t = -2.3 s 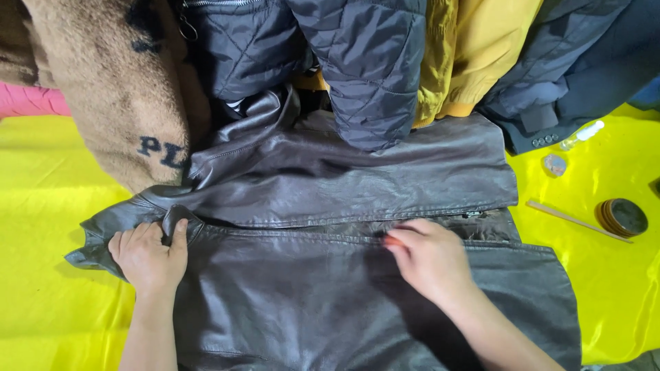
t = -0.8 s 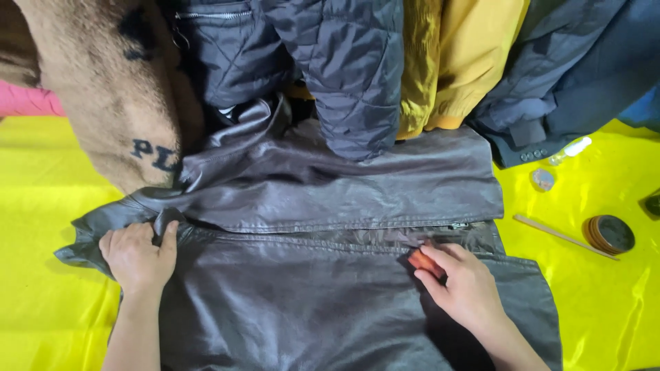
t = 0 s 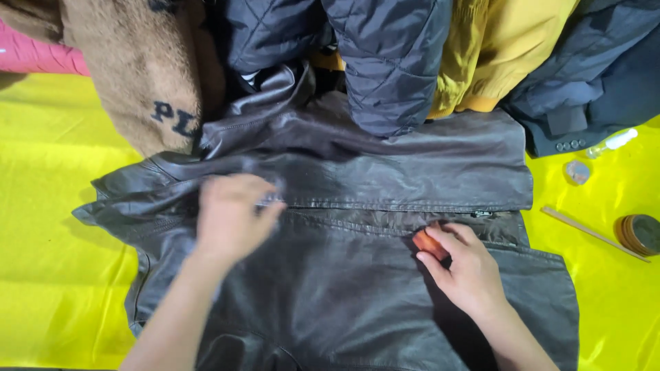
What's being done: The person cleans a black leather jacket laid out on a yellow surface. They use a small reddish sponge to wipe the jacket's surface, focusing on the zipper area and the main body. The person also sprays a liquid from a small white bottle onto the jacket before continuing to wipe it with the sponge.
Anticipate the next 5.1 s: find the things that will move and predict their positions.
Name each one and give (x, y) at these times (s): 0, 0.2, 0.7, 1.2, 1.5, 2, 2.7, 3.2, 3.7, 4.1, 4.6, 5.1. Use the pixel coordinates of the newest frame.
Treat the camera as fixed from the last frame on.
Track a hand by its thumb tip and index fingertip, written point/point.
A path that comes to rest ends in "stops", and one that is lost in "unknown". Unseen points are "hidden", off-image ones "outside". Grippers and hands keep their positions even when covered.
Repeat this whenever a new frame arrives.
black leather jacket: (335, 237) (335, 237) (336, 222) (345, 230) stops
small reddish sponge: (429, 243) (427, 243) (355, 226) (413, 233) (396, 238) (392, 237) (404, 237) (446, 235) (473, 242) (450, 242) (457, 242) (467, 243)
left hand: (281, 204)/(274, 190) (333, 216)/(327, 212) (335, 229)/(330, 224) (334, 229)/(331, 226) (332, 228)/(330, 226) stops
right hand: (421, 256)/(430, 230) (428, 251)/(430, 236) (352, 232)/(355, 221) (408, 236)/(409, 230) (388, 239)/(391, 237) (387, 240)/(389, 230) (398, 239)/(401, 231) (441, 238)/(444, 230) (466, 247)/(467, 240) (443, 246)/(446, 238) (455, 245)/(453, 237) (465, 245)/(461, 239)

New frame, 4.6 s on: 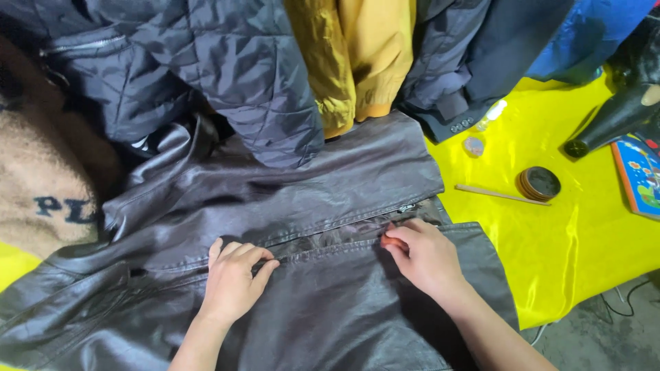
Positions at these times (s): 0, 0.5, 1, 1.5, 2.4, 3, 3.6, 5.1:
small reddish sponge: (392, 241) (400, 239) (432, 227) (456, 231) (449, 234) (471, 231) (473, 223) (337, 271)
left hand: (275, 263)/(267, 265) (275, 264)/(268, 265) (275, 264)/(267, 265) (275, 264)/(268, 264) (276, 263)/(269, 264) (276, 264)/(269, 265) (274, 262)/(270, 261) (254, 267)/(242, 271)
right hand: (391, 244)/(387, 237) (398, 242)/(394, 237) (427, 232)/(425, 228) (453, 233)/(454, 230) (446, 238)/(443, 232) (465, 233)/(461, 232) (466, 228)/(465, 224) (335, 275)/(335, 269)

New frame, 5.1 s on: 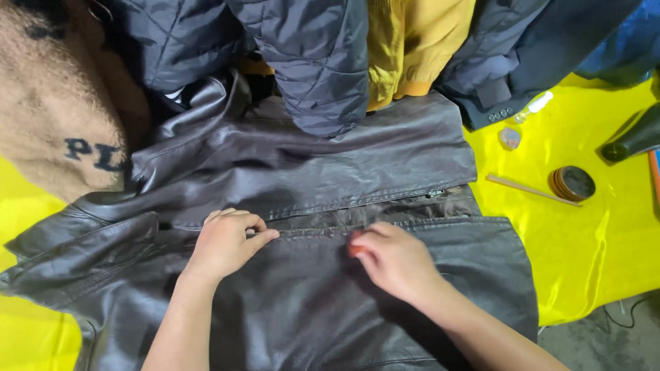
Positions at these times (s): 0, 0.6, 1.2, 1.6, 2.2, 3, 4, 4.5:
small reddish sponge: (357, 248) (363, 248) (369, 245) (386, 243) (420, 237) (375, 238) (440, 228) (442, 226)
left hand: (274, 235)/(262, 238) (276, 233)/(261, 238) (275, 233)/(259, 240) (275, 233)/(259, 240) (274, 233)/(258, 240) (273, 234)/(258, 239) (156, 230)/(124, 217) (121, 202)/(115, 201)
right hand: (355, 252)/(355, 246) (359, 251)/(357, 244) (369, 250)/(364, 246) (385, 246)/(382, 239) (417, 238)/(418, 232) (371, 245)/(371, 231) (433, 236)/(438, 221) (438, 235)/(441, 220)

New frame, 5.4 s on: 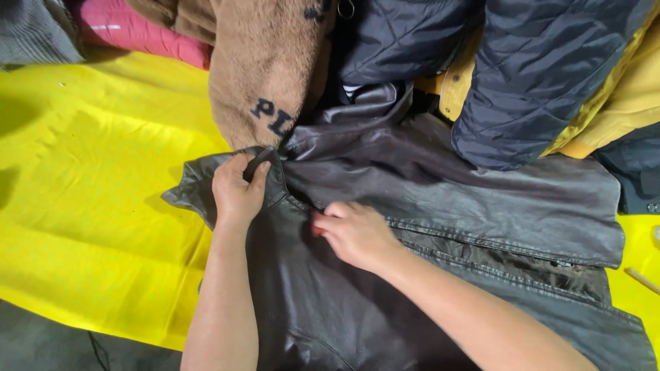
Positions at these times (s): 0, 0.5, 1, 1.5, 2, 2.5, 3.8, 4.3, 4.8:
small reddish sponge: (318, 225) (313, 240) (310, 248) (372, 267) (398, 274) (377, 274) (393, 279) (449, 282) (500, 303)
left hand: (266, 165)/(257, 166) (262, 165)/(256, 166) (263, 165)/(257, 167) (264, 166)/(254, 167) (258, 164)/(247, 163) (259, 165)/(247, 163) stops
right hand: (324, 233)/(317, 226) (321, 251)/(308, 239) (317, 258)/(306, 248) (380, 273)/(368, 265) (402, 280)/(396, 281) (383, 284)/(374, 278) (393, 280)/(393, 276) (447, 284)/(444, 277) (499, 306)/(497, 302)

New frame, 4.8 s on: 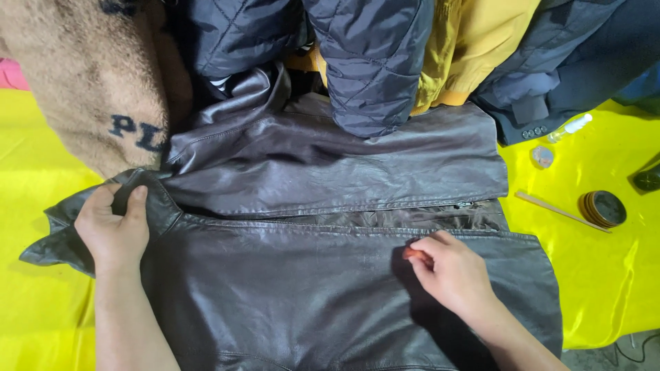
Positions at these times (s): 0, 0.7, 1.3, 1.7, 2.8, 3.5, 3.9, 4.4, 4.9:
black leather jacket: (315, 237) (310, 238) (305, 233) (311, 238) (325, 216) (333, 217) (334, 217) stops
small reddish sponge: (416, 255) (444, 260) (485, 265) (548, 264) outside (431, 290) (431, 292) (436, 294) (436, 296)
left hand: (139, 188)/(124, 189) (135, 187)/(118, 188) (137, 188)/(117, 186) (165, 229)/(138, 218) (51, 157)/(21, 136) (310, 277)/(301, 228) (344, 276)/(334, 230) (376, 266)/(366, 225) (380, 266)/(368, 225)
right hand: (415, 258)/(413, 255) (439, 266)/(438, 260) (475, 272)/(479, 251) (533, 266)/(547, 249) (638, 151)/(644, 117) (430, 294)/(418, 269) (430, 299)/(418, 272) (427, 304)/(424, 272) (426, 304)/(426, 272)

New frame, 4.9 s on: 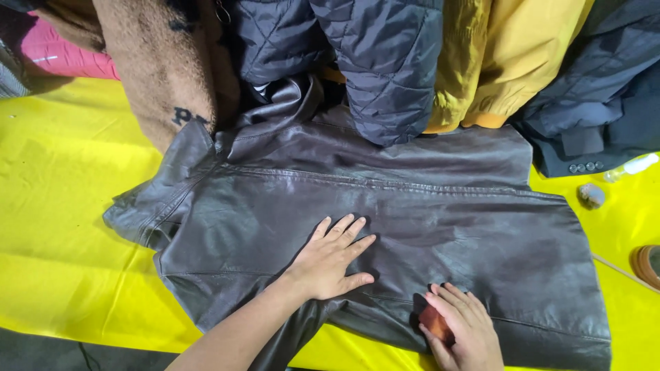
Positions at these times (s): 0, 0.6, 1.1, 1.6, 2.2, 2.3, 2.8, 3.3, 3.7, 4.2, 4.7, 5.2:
small reddish sponge: (434, 322) (439, 316) (447, 286) (329, 254) (322, 256) (339, 256) (320, 253) (365, 236) (376, 240) (338, 231) (357, 226) (419, 226)
left hand: (375, 277)/(374, 236) (349, 258)/(350, 227) (294, 229)/(287, 196) stops
right hand: (423, 328)/(427, 295) (425, 327)/(436, 289) (434, 291)/(442, 269) (333, 255)/(328, 251) (315, 270)/(318, 247) (339, 265)/(337, 250) (322, 259)/(322, 250) (365, 242)/(365, 231) (378, 245)/(373, 241) (340, 235)/(339, 228) (356, 231)/(358, 215) (417, 230)/(413, 221)

